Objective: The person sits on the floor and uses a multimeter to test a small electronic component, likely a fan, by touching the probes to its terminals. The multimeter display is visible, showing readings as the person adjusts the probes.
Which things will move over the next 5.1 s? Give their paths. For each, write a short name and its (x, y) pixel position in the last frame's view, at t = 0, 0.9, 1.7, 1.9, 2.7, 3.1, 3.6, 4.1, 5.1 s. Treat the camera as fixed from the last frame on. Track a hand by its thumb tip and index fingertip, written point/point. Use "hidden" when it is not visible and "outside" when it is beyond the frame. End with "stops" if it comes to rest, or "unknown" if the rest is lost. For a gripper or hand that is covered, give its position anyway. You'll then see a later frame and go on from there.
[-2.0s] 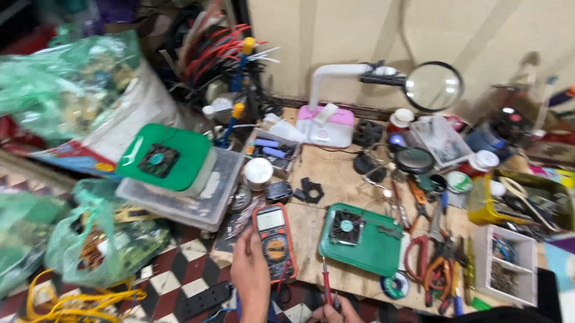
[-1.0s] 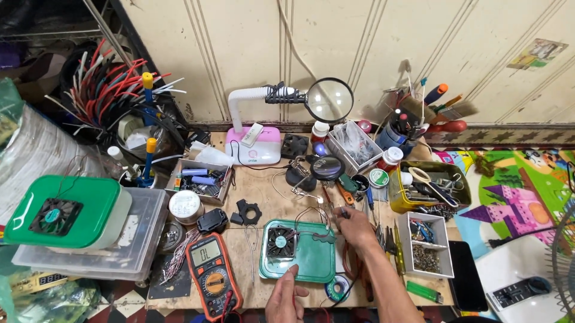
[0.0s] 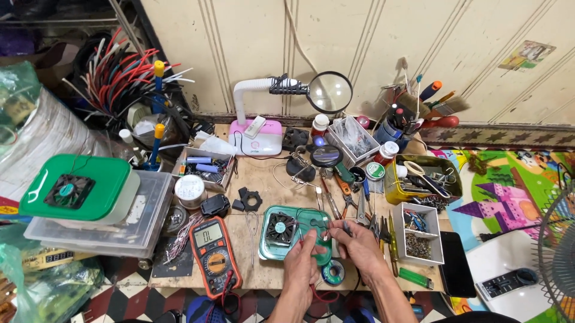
red test probe with lead: (314, 246) (294, 248) (298, 253) (298, 256) (291, 263) (280, 286) (284, 290) (292, 303) (269, 263)
black test probe with lead: (346, 228) (327, 229) (341, 241) (353, 231) (336, 270) (328, 277) stops
left hand: (314, 231)/(319, 238) (306, 240)/(309, 236) (310, 243)/(312, 241) (311, 248)/(314, 244) (301, 252)/(305, 251) (291, 270)/(300, 272) (301, 276)/(305, 272) (284, 277)/(297, 265) (288, 264)/(286, 250)
right hand: (330, 232)/(328, 229) (323, 234)/(325, 217) (324, 241)/(324, 244) (336, 228)/(335, 231) (316, 264)/(315, 267) (309, 274)/(306, 274) (308, 274)/(307, 275) (309, 275)/(307, 270) (309, 272)/(308, 265)

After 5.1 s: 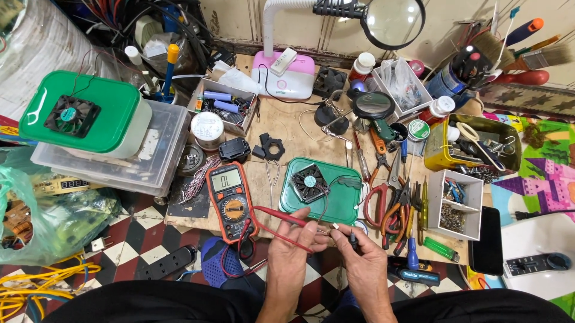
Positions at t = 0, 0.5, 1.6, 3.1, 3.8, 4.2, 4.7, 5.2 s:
red test probe with lead: (292, 220) (299, 230) (313, 252) (307, 255) (283, 247) (295, 240) (290, 236) (290, 236)
left hand: (314, 225)/(311, 208) (326, 231)/(327, 226) (333, 241)/(334, 237) (333, 240)/(334, 234) (311, 227)/(314, 226) (318, 235)/(318, 222) (317, 230)/(321, 229) (318, 230)/(322, 230)
right hand: (334, 234)/(333, 225) (330, 240)/(327, 228) (338, 235)/(334, 237) stops

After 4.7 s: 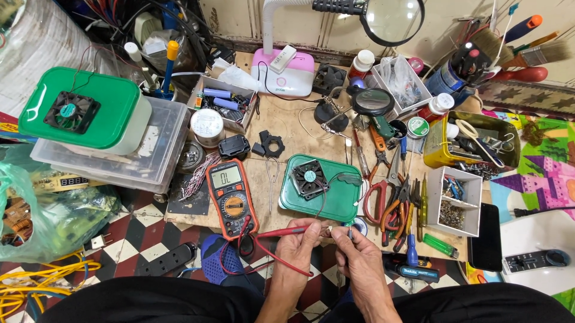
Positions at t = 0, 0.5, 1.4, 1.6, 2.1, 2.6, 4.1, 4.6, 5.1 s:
black test probe with lead: (350, 235) (350, 234) (349, 234) (349, 235) (347, 242) (344, 252) (357, 239) stops
left hand: (316, 225)/(320, 224) (317, 225)/(321, 226) (320, 227)/(322, 226) (319, 227)/(321, 227) (313, 224)/(315, 224) (307, 221)/(309, 221) (311, 223)/(313, 221) stops
right hand: (335, 230)/(330, 233) (335, 231)/(331, 234) (333, 231)/(331, 236) (333, 231)/(332, 236) (358, 242)/(372, 207) (345, 255)/(346, 222) (335, 230)/(331, 224) stops

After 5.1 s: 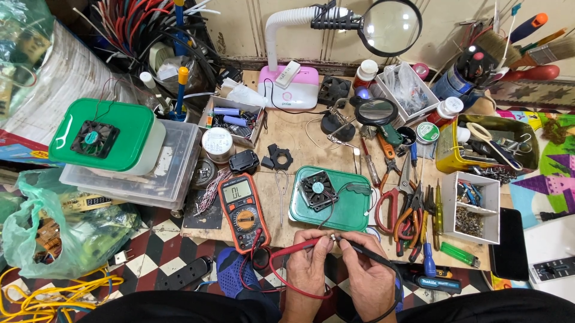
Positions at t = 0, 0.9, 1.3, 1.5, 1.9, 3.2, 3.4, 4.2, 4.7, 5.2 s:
red test probe with lead: (301, 246) (301, 247) (303, 247) (303, 247) (304, 247) (288, 241) (290, 241) (292, 242) (287, 241) (286, 240)
left hand: (323, 240)/(325, 235) (325, 241)/(326, 237) (325, 242)/(327, 237) (325, 242)/(327, 237) (325, 241)/(327, 239) (313, 235)/(316, 234) (314, 235)/(317, 234) (318, 236)/(321, 233) (312, 233)/(320, 233) (311, 233)/(317, 234)

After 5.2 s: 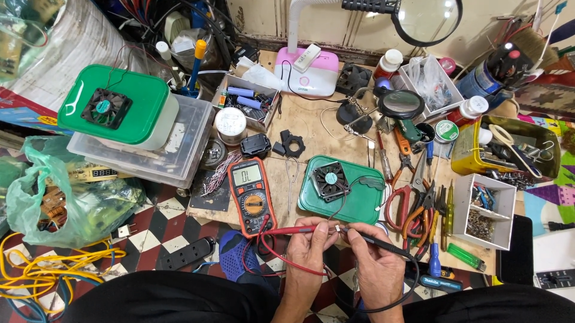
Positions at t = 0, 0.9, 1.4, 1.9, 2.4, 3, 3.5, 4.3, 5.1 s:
red test probe with lead: (296, 230) (274, 231) (270, 231) (277, 231) (293, 232) (289, 233) (308, 234) (308, 237) (311, 239)
black test probe with lead: (381, 244) (401, 232) (395, 242) (390, 251) (397, 233) (406, 212) (373, 247) stops
small black fan with teal label: (331, 179) (335, 178) (331, 177) (382, 228) (421, 212) stops
left hand: (323, 224)/(328, 225) (297, 218)/(299, 217) (292, 216)/(294, 215) (300, 218)/(300, 214) (316, 220)/(315, 217) (314, 220)/(315, 217) (332, 229)/(335, 223) (334, 233)/(338, 228) (331, 233)/(336, 226)
right hand: (352, 232)/(350, 227) (388, 220)/(387, 209) (319, 189)/(350, 178) (372, 237)/(402, 226) (409, 217)/(438, 216) (381, 195)/(380, 206) (357, 231)/(352, 231) (346, 230)/(343, 233) (341, 232)/(340, 236)

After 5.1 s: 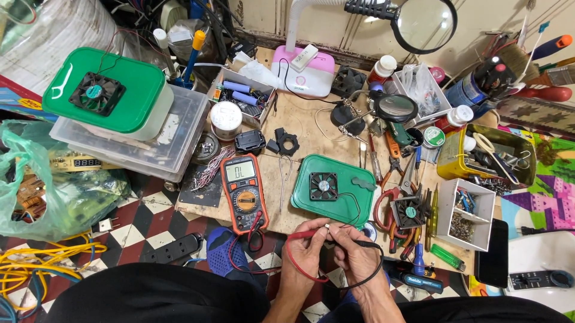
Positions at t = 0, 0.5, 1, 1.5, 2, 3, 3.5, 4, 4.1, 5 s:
red test probe with lead: (304, 234) (289, 233) (287, 232) (287, 232) (287, 231) (290, 231) (292, 230) (295, 227) stops
black test probe with lead: (361, 243) (360, 241) (360, 241) (359, 241) (359, 241) (360, 241) (360, 240) (358, 240) (358, 241) (394, 235)
left hand: (324, 229)/(329, 222) (307, 220)/(314, 217) (307, 219)/(317, 219) (306, 219)/(316, 219) (307, 219)/(315, 219) (310, 219)/(319, 219) (312, 218)/(320, 220) (318, 218)/(323, 221) (317, 219)/(323, 221) (320, 219)/(328, 220)
right hand: (333, 229)/(331, 232) (334, 225)/(332, 224) (335, 225)/(333, 224) (333, 223)/(331, 225) (334, 223)/(332, 225) (334, 223)/(332, 225) (334, 223)/(331, 225) (333, 222)/(331, 225) (334, 222)/(330, 225) (380, 224)/(380, 216)

